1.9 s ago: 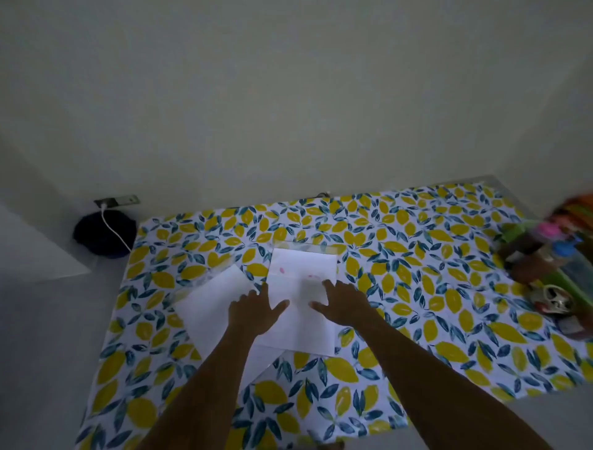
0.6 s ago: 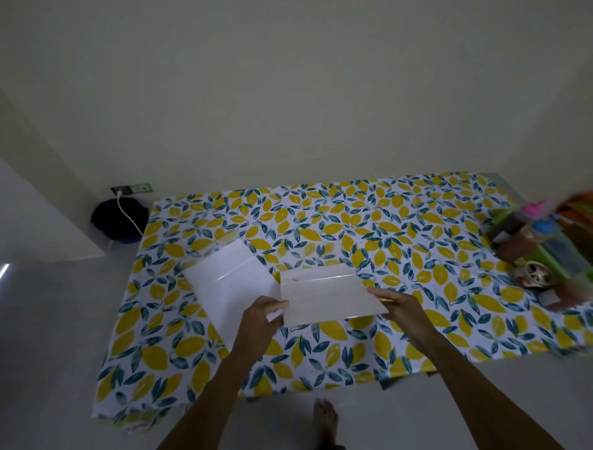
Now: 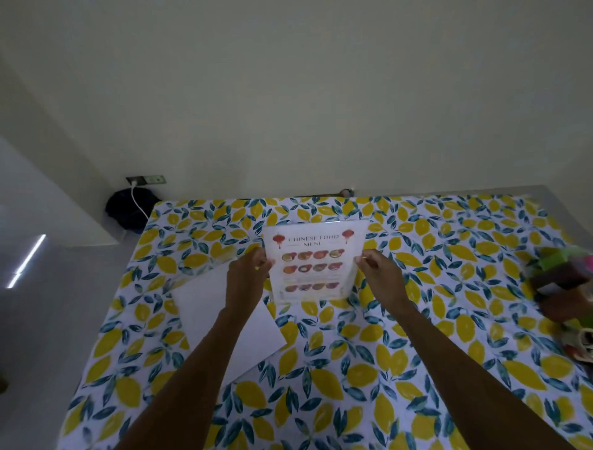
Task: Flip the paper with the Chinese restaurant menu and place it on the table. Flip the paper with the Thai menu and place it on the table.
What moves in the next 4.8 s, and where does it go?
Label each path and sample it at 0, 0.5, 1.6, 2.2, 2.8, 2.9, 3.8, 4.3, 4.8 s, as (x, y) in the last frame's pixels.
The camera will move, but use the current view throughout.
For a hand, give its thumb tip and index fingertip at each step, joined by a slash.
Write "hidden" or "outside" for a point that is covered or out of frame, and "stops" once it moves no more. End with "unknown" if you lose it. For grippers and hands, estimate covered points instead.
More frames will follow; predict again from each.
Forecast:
Thai food menu in clear stand: (222, 320) (222, 320) (222, 322) (198, 336) (194, 293) (195, 281) (203, 264) stops
left hand: (273, 260)/(265, 267) (274, 264)/(270, 268) (193, 352)/(184, 340) (138, 348)/(147, 343) (139, 294)/(128, 312) (146, 280)/(125, 299) (151, 266)/(150, 277) (169, 293)/(164, 276) (262, 298)/(253, 282)
right hand: (358, 258)/(359, 263) (352, 261)/(355, 268) (243, 333)/(260, 317) (244, 350)/(233, 338) (239, 284)/(242, 292) (239, 271)/(244, 283) (245, 255)/(249, 262) (255, 289)/(257, 275) (334, 294)/(339, 282)

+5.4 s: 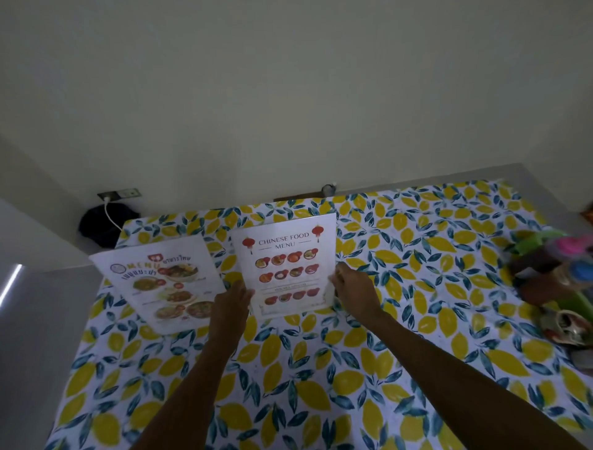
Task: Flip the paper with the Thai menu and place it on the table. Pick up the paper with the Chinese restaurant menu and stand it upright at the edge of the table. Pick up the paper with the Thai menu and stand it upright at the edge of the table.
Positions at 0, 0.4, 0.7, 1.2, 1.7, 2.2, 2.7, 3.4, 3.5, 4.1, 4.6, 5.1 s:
Chinese food menu in clear stand: (288, 269) (332, 248) (401, 211) (483, 155) (484, 159) (476, 164) (471, 166) (480, 159) (480, 159) (480, 159) hidden hidden
Thai food menu in clear stand: (168, 287) (168, 287) (168, 287) (168, 287) (168, 287) (168, 287) (168, 287) (168, 287) (168, 287) (168, 287) (175, 285) (142, 221)
left hand: (252, 290)/(248, 298) (294, 264)/(288, 271) (363, 227)/(357, 232) (472, 167)/(466, 176) (481, 161)/(475, 166) (477, 165)/(471, 169) (478, 166)/(467, 170) (466, 195)/(435, 179) (442, 212)/(413, 192) (244, 328)/(212, 310) (153, 315)/(115, 304) (111, 233)/(93, 228)
right hand: (332, 275)/(342, 280) (382, 258)/(390, 263) (457, 225)/(464, 230) (545, 155)/(553, 157) (538, 157)/(541, 161) (534, 159)/(536, 163) (533, 159)/(533, 162) (488, 193)/(491, 171) (463, 209)/(465, 185) (269, 312)/(273, 275) (214, 300)/(226, 285) (177, 228)/(186, 228)

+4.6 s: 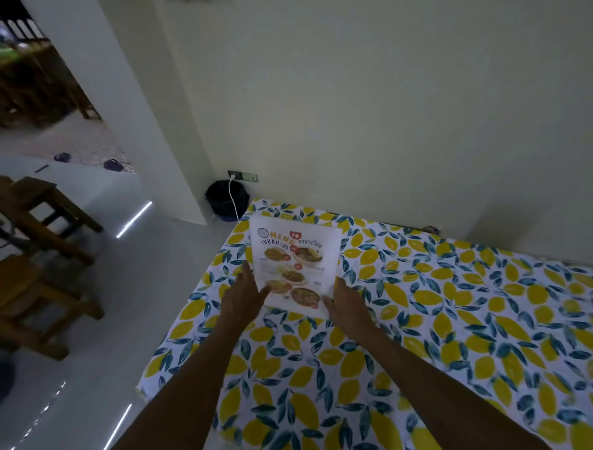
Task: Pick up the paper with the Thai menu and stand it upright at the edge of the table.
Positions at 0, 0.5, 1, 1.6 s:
Thai food menu in clear stand: (293, 266) (282, 204) (280, 179) (282, 182)
left hand: (271, 284)/(245, 262) (258, 204)/(246, 195) (256, 178)/(249, 174) (258, 181)/(254, 180)
right hand: (323, 294)/(335, 284) (308, 217)/(315, 220) (302, 191)/(308, 194) (302, 193)/(308, 200)

